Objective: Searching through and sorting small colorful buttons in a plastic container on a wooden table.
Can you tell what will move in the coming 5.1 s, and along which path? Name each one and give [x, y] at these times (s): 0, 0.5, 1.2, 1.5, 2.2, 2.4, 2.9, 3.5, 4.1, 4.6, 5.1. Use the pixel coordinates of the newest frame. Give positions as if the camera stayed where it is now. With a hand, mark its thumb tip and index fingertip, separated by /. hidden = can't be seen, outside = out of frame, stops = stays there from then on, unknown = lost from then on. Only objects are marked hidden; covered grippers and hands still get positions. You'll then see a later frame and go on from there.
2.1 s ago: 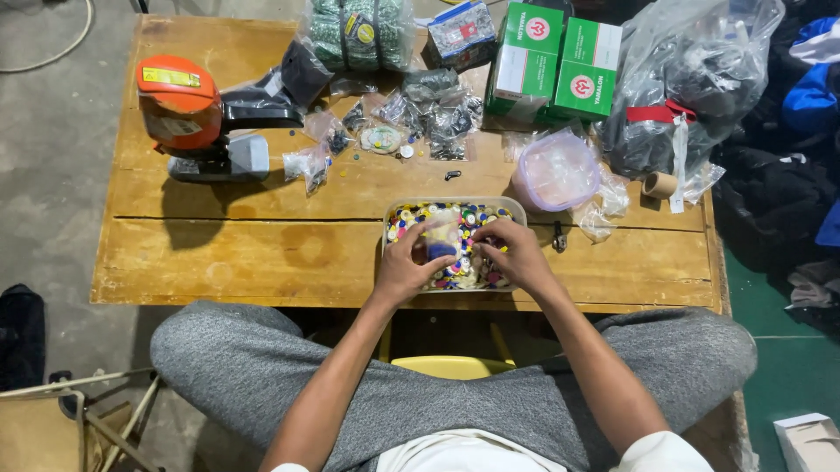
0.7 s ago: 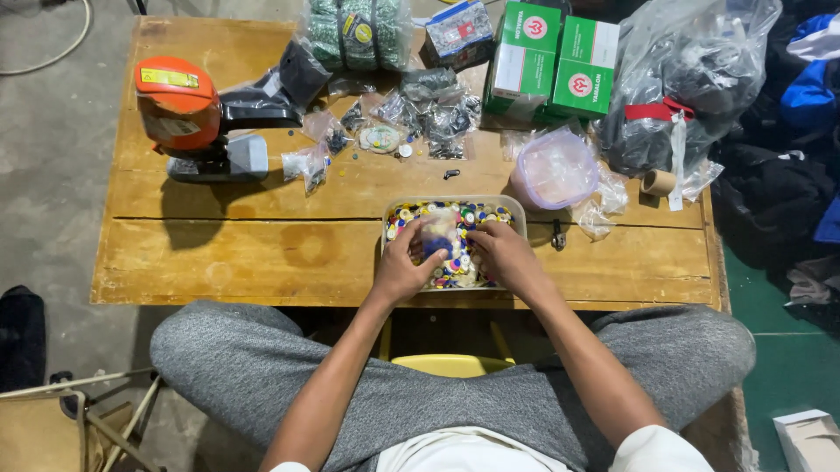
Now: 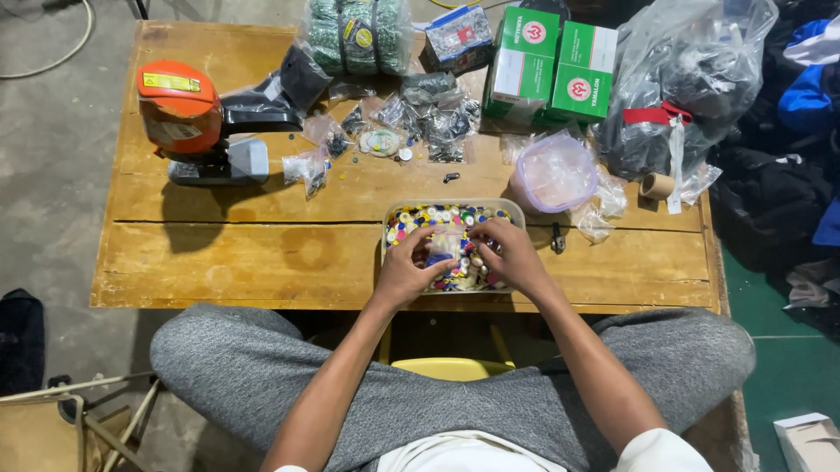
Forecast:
left hand: [457, 265]/[442, 228] [461, 270]/[459, 235] [457, 262]/[449, 229] [447, 260]/[431, 218] [445, 255]/[431, 222] [446, 253]/[433, 224] [452, 256]/[446, 230] [446, 252]/[438, 223] [447, 256]/[439, 221] [456, 257]/[450, 232] [459, 257]/[456, 229]
right hand: [476, 246]/[469, 235] [468, 246]/[464, 238] [482, 229]/[473, 224] [472, 255]/[462, 235] [478, 239]/[471, 221] [482, 233]/[476, 220] [481, 235]/[473, 226] [475, 248]/[463, 235] [475, 249]/[475, 241] [474, 239]/[467, 233] [479, 234]/[469, 229]

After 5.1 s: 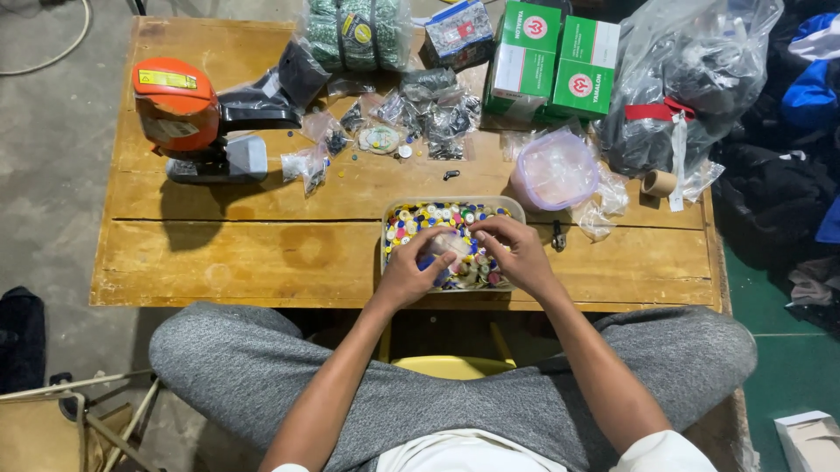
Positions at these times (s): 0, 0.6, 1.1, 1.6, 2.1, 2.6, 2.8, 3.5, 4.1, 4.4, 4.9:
small clear plastic bag of blue buttons: [441, 252] [437, 235] [439, 235] [441, 245] [445, 257] [437, 237] [438, 238] [426, 244] [431, 238] [431, 243] [433, 248]
left hand: [458, 255]/[455, 227] [438, 251]/[432, 221] [441, 254]/[435, 229] [446, 259]/[440, 231] [460, 267]/[455, 247] [445, 256]/[437, 229] [447, 257]/[435, 226] [451, 256]/[435, 223] [454, 244]/[438, 224] [452, 241]/[442, 228] [452, 247]/[446, 237]
right hand: [478, 233]/[469, 227] [473, 253]/[467, 247] [479, 246]/[467, 233] [474, 236]/[467, 229] [468, 249]/[464, 240] [474, 254]/[461, 239] [473, 252]/[466, 243] [474, 251]/[475, 239] [480, 247]/[475, 234] stops

